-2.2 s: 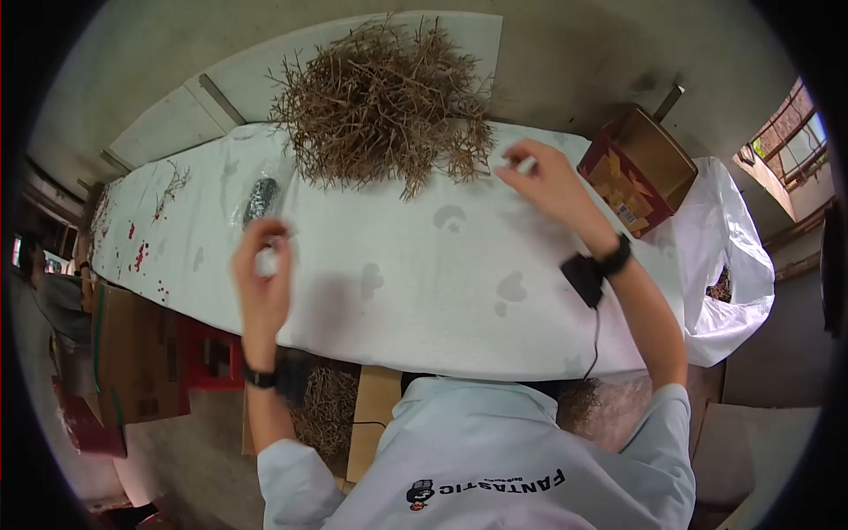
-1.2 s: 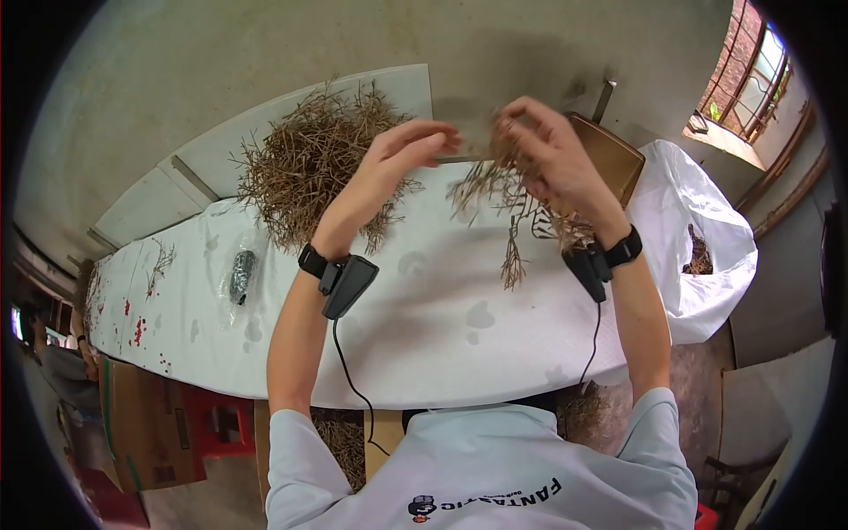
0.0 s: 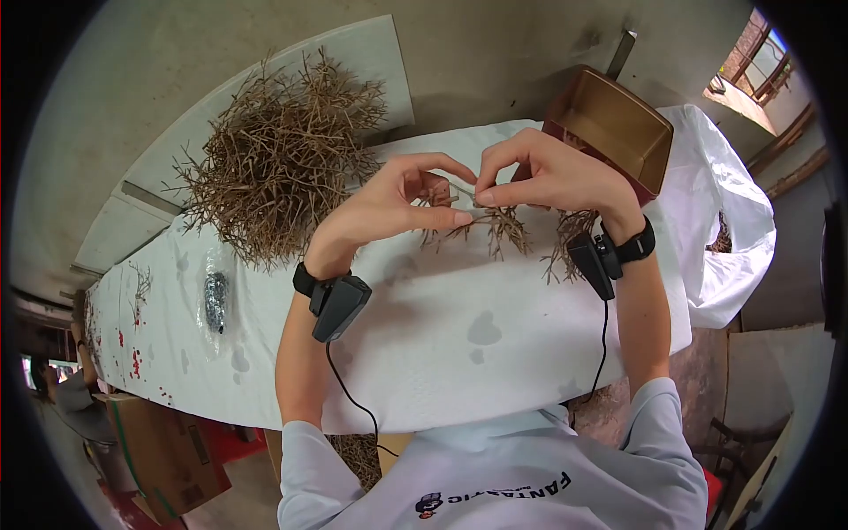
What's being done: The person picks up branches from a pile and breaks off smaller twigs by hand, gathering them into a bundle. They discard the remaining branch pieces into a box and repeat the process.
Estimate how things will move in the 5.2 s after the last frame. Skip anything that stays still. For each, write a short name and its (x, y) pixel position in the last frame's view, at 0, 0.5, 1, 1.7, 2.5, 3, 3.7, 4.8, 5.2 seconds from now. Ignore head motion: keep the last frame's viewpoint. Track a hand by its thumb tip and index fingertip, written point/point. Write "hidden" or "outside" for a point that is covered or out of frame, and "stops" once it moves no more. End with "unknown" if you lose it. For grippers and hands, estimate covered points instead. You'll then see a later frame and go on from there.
forked brown branch: (519, 223) (511, 212) (526, 214) (515, 197) (516, 205) (500, 227) (539, 316) (507, 216) (504, 209)
bundle of short twigs: hidden hidden hidden (444, 201) (435, 180) (412, 194) (333, 145) (398, 177) (406, 178)
left hand: (465, 218)/(462, 202) (467, 188)/(457, 183) (465, 195)/(455, 187) (460, 211)/(459, 205) (441, 179)/(428, 191) (424, 154)/(406, 188) (354, 121)/(346, 161) (456, 210)/(439, 190) (469, 210)/(464, 181)
right hand: (487, 202)/(492, 199) (470, 179)/(482, 183) (481, 200)/(489, 189) (485, 211)/(492, 199) (459, 215)/(484, 216) (433, 228)/(463, 243) (491, 342)/(519, 338) (458, 188)/(457, 169) (461, 152)/(466, 159)

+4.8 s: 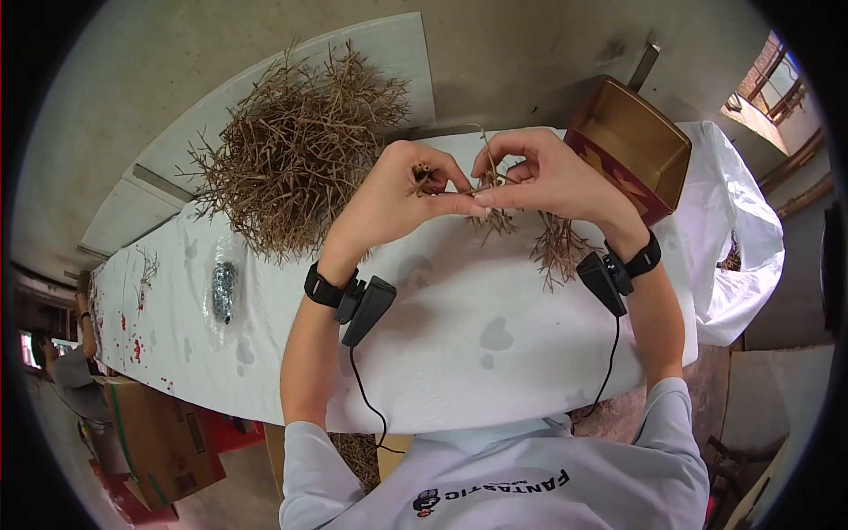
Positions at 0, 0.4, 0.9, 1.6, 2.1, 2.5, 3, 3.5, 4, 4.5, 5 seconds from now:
forked brown branch: (530, 223) (528, 216) (542, 213) (527, 219) (534, 215) (541, 209) (531, 225) (509, 207) (530, 283) (504, 211) (509, 208)
bundle of short twigs: (423, 176) (431, 178) (440, 190) (443, 186) (451, 191) (452, 190) (434, 188) (415, 195) (331, 145) (363, 136) (397, 153)
left hand: (480, 213)/(463, 192) (492, 215)/(489, 185) (493, 198)/(497, 180) (488, 222)/(486, 193) (494, 228)/(486, 200) (493, 216)/(479, 209) (463, 165)/(435, 182) (430, 155)/(410, 183) (350, 113)/(343, 141) (424, 128)/(419, 138) (466, 184)/(403, 175)
right hand: (483, 191)/(482, 172) (488, 155)/(492, 163) (489, 145)/(482, 160) (485, 142)/(487, 162) (481, 155)/(504, 175) (490, 151)/(499, 172) (474, 183)/(484, 210) (472, 220)/(490, 228) (463, 324)/(486, 325) (495, 128)/(480, 158) (506, 139)/(503, 158)

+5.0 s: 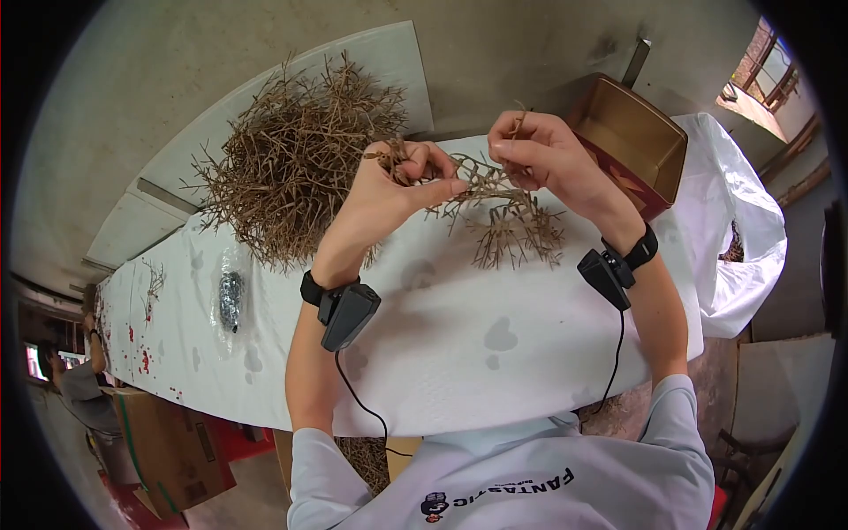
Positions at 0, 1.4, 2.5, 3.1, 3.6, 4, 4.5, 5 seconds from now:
forked brown branch: (506, 209) (510, 205) (534, 214) (542, 241) (536, 216) (536, 222) (554, 192) (531, 188)
bundle of short twigs: (395, 160) (408, 164) (441, 181) (428, 187) (359, 129) (467, 215) (462, 178) (473, 188)
left hand: (463, 188)/(401, 181) (464, 174)/(430, 173) (459, 186)/(440, 190) (438, 200)/(433, 196) (399, 129)/(406, 128) (507, 223)/(499, 224) (487, 173)/(485, 194) (476, 170)/(473, 172)
right hand: (500, 142)/(498, 160) (486, 163)/(486, 157) (491, 198)/(507, 214) (522, 226)/(545, 235) (517, 183)/(533, 202) (493, 183)/(513, 202) (505, 129)/(530, 152) (507, 99)/(519, 132)

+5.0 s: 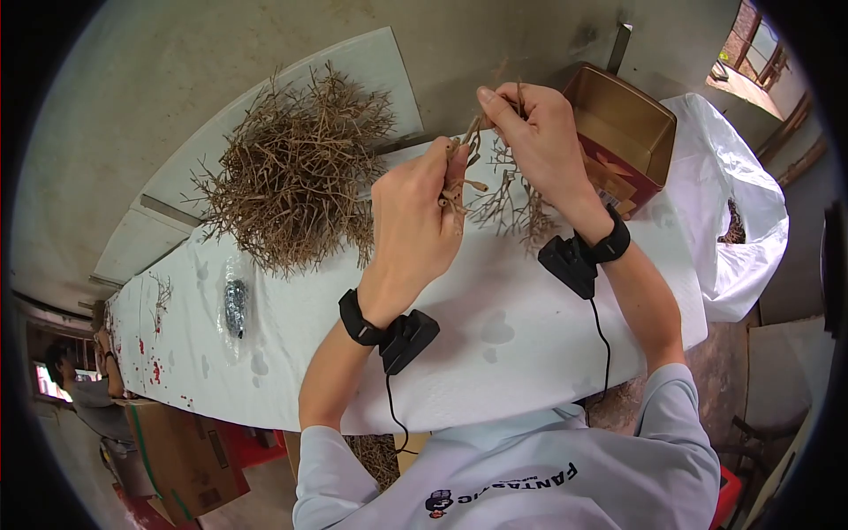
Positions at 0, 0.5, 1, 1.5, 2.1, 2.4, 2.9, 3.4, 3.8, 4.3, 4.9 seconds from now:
forked brown branch: (510, 179) (534, 164) (520, 184) (507, 192) (492, 193) (491, 203) (512, 204) (525, 204) (512, 194) (481, 172) (468, 173)
bundle of short twigs: (452, 183) (382, 150) (398, 165) (467, 204) (407, 168) (416, 170) (418, 179) (292, 150) (444, 192) (418, 182) (393, 169)
left hand: (453, 165)/(450, 167) (426, 127)/(404, 154) (459, 166)/(418, 175) (494, 219)/(473, 202) (453, 177)/(423, 187) (464, 183)/(439, 186) (445, 189)/(433, 186) (331, 135)/(317, 146) (482, 215)/(461, 191) (446, 154)/(442, 169) (428, 156)/(409, 163)
right hand: (479, 94)/(496, 125) (538, 44)/(533, 75) (521, 64)/(529, 92) (506, 76)/(501, 98) (483, 170)/(480, 157) (469, 190)/(470, 171) (471, 194)/(492, 197) (498, 175)/(521, 189) (480, 160)/(505, 168) (474, 150)/(492, 152) (457, 157)/(473, 155)

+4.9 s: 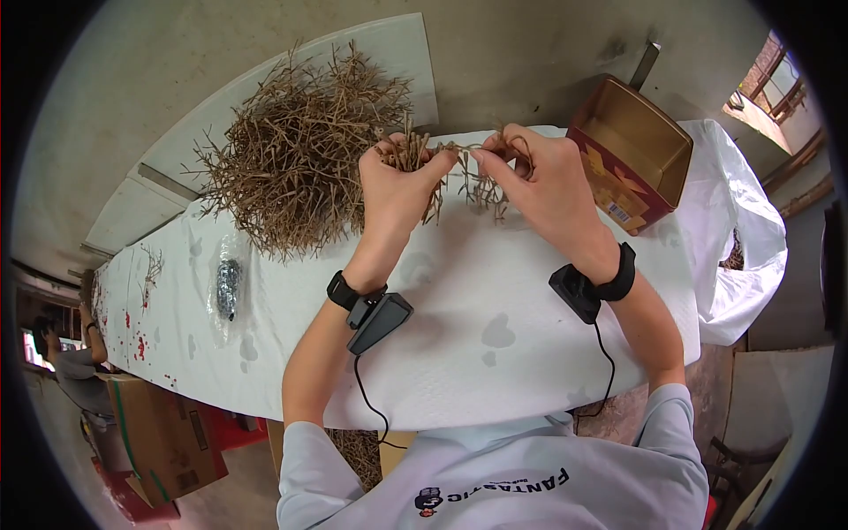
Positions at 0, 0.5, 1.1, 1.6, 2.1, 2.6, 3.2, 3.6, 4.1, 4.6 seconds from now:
forked brown branch: (490, 172) (515, 194) (494, 222) (488, 167) (505, 153) (495, 179) (488, 191) (533, 276) (549, 362) (563, 337)
bundle of short twigs: (412, 159) (416, 155) (407, 142) (352, 130) (421, 154) (430, 159) (443, 168) (508, 248) (486, 320) (367, 276)
left hand: (450, 150)/(429, 155) (441, 158)/(425, 157) (398, 152)/(407, 134) (403, 126)/(386, 117) (478, 161)/(463, 148) (474, 158)/(472, 154) (466, 179)/(460, 173) (513, 268)/(505, 245) (485, 336)/(482, 321) (399, 281)/(397, 284)
right hand: (483, 154)/(498, 155) (496, 152)/(509, 152) (500, 195)/(490, 186) (486, 141)/(483, 135) (484, 143)/(483, 136) (485, 159)/(491, 163) (495, 190)/(502, 186) (541, 265)/(547, 256) (541, 339)/(562, 340) (564, 323)/(575, 327)

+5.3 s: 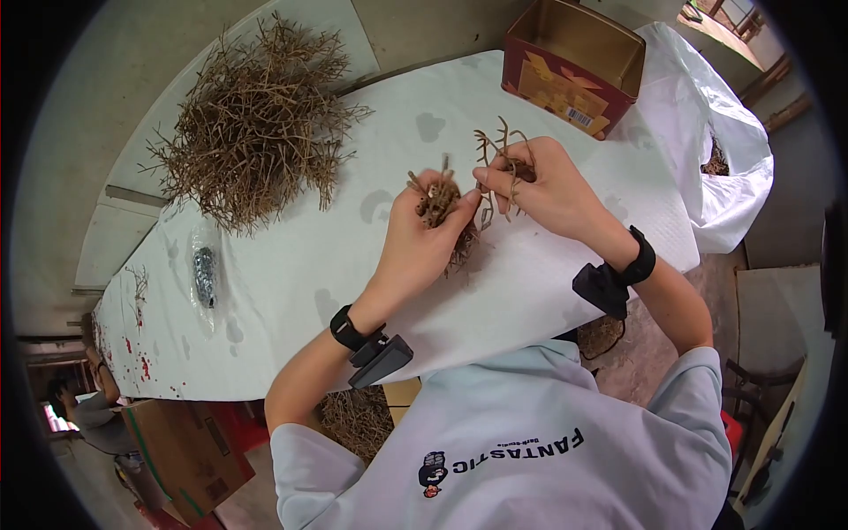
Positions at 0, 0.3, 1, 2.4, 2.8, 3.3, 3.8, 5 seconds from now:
forked brown branch: (504, 166) (495, 169) (520, 158) (527, 156) (544, 164) (557, 175) (687, 349) hidden
bundle of short twigs: (441, 205) (448, 212) (458, 217) (387, 237) (388, 243) (398, 249) (392, 257) hidden
left hand: (475, 199)/(464, 216) (472, 210)/(459, 214) (482, 208)/(477, 222) (414, 220)/(410, 231) (412, 226)/(409, 238) (420, 234)/(416, 244) (412, 238)/(407, 241) (314, 439)/(308, 439)
right hand: (478, 174)/(497, 194) (477, 175)/(493, 193) (493, 153)/(501, 182) (559, 134)/(518, 145) (565, 168)/(565, 167) (570, 179)/(570, 174) (688, 332)/(688, 323) (629, 315)/(631, 295)

